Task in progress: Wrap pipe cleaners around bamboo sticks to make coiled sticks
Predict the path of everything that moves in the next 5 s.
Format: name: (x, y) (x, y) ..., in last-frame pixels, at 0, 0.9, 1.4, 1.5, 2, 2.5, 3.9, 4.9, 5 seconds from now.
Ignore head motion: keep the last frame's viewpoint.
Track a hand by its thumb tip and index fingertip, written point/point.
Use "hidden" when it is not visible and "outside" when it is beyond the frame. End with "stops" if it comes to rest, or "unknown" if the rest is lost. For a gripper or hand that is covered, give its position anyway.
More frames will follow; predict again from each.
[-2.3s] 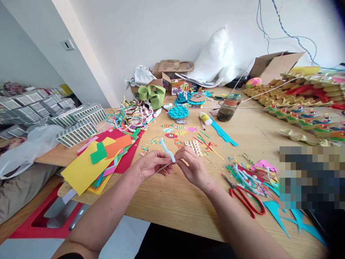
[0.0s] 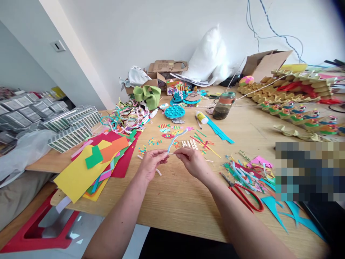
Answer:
light blue pipe cleaner: (175, 139) (178, 148) (178, 157) (178, 159) (174, 170) (177, 173) (177, 167) (168, 159) (168, 159)
thin bamboo stick: (172, 153) (173, 159) (172, 160) (172, 160) (171, 161) (177, 162) (181, 150) (183, 148) (184, 148)
left hand: (169, 154)/(168, 152) (174, 160)/(174, 160) (171, 159)/(171, 160) (171, 158)/(170, 162) (169, 157)/(168, 162) (167, 164)/(170, 166) (165, 162)/(169, 158) (165, 158)/(166, 164) (165, 157)/(166, 164)
right hand: (178, 154)/(173, 155) (172, 158)/(173, 161) (172, 159)/(172, 163) (172, 159)/(171, 163) (171, 161)/(170, 163) (171, 162)/(168, 165) (172, 159)/(172, 162) (168, 158)/(168, 160) (168, 158)/(168, 161)

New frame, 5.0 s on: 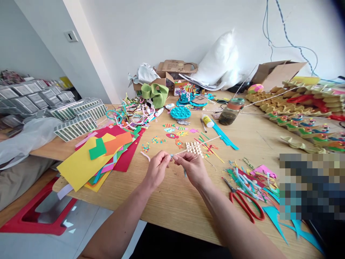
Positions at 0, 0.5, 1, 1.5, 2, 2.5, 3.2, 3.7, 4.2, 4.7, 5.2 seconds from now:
left hand: (170, 156)/(170, 163) (173, 161)/(172, 155) (168, 159)/(169, 162) (172, 159)/(173, 163) (172, 160)/(173, 164) (168, 160)/(171, 158) (171, 161)/(172, 161) (170, 163)/(170, 165) (169, 161)/(172, 161) (172, 164)/(170, 171) (174, 166)/(172, 156)

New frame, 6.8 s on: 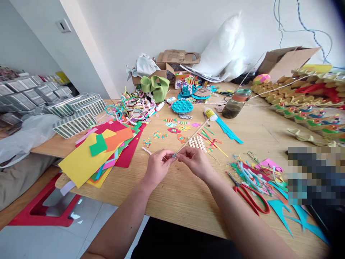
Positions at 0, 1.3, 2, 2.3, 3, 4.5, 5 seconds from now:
left hand: (175, 158)/(174, 154) (177, 159)/(175, 154) (176, 159)/(176, 164) (174, 162)/(176, 166) (173, 158)/(175, 157) (175, 158)/(176, 157) (177, 158)/(177, 163)

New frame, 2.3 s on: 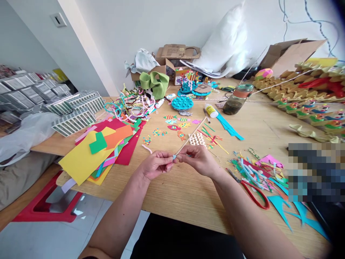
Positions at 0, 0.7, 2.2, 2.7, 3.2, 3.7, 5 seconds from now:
left hand: (174, 159)/(177, 163) (174, 155)/(175, 154) (175, 156)/(176, 154) (177, 155)/(177, 160) (175, 158)/(179, 160) (178, 157)/(177, 155) (177, 156)/(176, 155)

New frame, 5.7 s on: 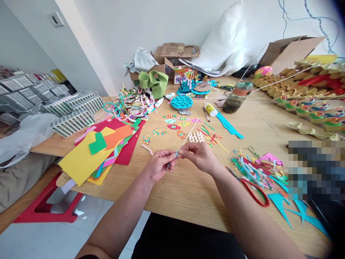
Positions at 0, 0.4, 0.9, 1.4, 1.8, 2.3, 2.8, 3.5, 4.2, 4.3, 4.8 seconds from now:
light blue pipe cleaner: (176, 155) (173, 159) (175, 154) (173, 161) (175, 154) (171, 164) (172, 164) (171, 150) (171, 156) stops
thin bamboo stick: (184, 143) (183, 142) (183, 142) (182, 143) (183, 142) (182, 145) (182, 145) (174, 138) (176, 141) stops
left hand: (177, 155)/(180, 158) (179, 155)/(178, 154) (179, 154)/(178, 156) (177, 156)/(179, 160) (179, 155)/(177, 156) (179, 156)/(179, 160) (178, 157)/(180, 161) (174, 151)/(172, 152) (175, 150)/(174, 154) (175, 151)/(174, 154) (175, 152)/(172, 152)
right hand: (178, 152)/(179, 157) (178, 151)/(178, 156) (177, 152)/(179, 157) (179, 154)/(179, 156) (177, 152)/(178, 157) (177, 154)/(179, 158) (178, 154)/(180, 158) (175, 149)/(176, 149) (176, 149)/(175, 151) stops

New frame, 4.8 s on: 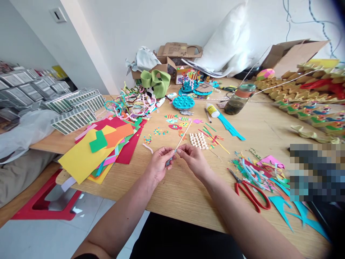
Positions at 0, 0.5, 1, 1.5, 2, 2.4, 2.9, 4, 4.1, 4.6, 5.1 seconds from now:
light blue pipe cleaner: (171, 158) (171, 160) (171, 161) (173, 159) (171, 162) (175, 164) (172, 157) (170, 158) (169, 158) (177, 163) (178, 162)
thin bamboo stick: (180, 143) (180, 144) (182, 144) (183, 143) (182, 144) (183, 147) (170, 139) (167, 140) (167, 142) (184, 148) (185, 148)
left hand: (177, 152)/(173, 152) (177, 152)/(173, 154) (178, 153)/(174, 155) (179, 152)/(174, 154) (179, 152)/(175, 154) (181, 154)/(180, 156) (173, 148)/(173, 148) (171, 147)/(171, 149) (170, 147)/(170, 149) (180, 153)/(182, 161) (181, 154)/(182, 162)
right hand: (176, 150)/(177, 153) (179, 149)/(179, 153) (175, 148)/(177, 154) (176, 148)/(177, 155) (178, 147)/(178, 154) (179, 147)/(184, 155) (181, 144)/(175, 153) (170, 156)/(169, 165) (174, 149)/(172, 158) (185, 141)/(182, 148) (185, 141)/(183, 148)

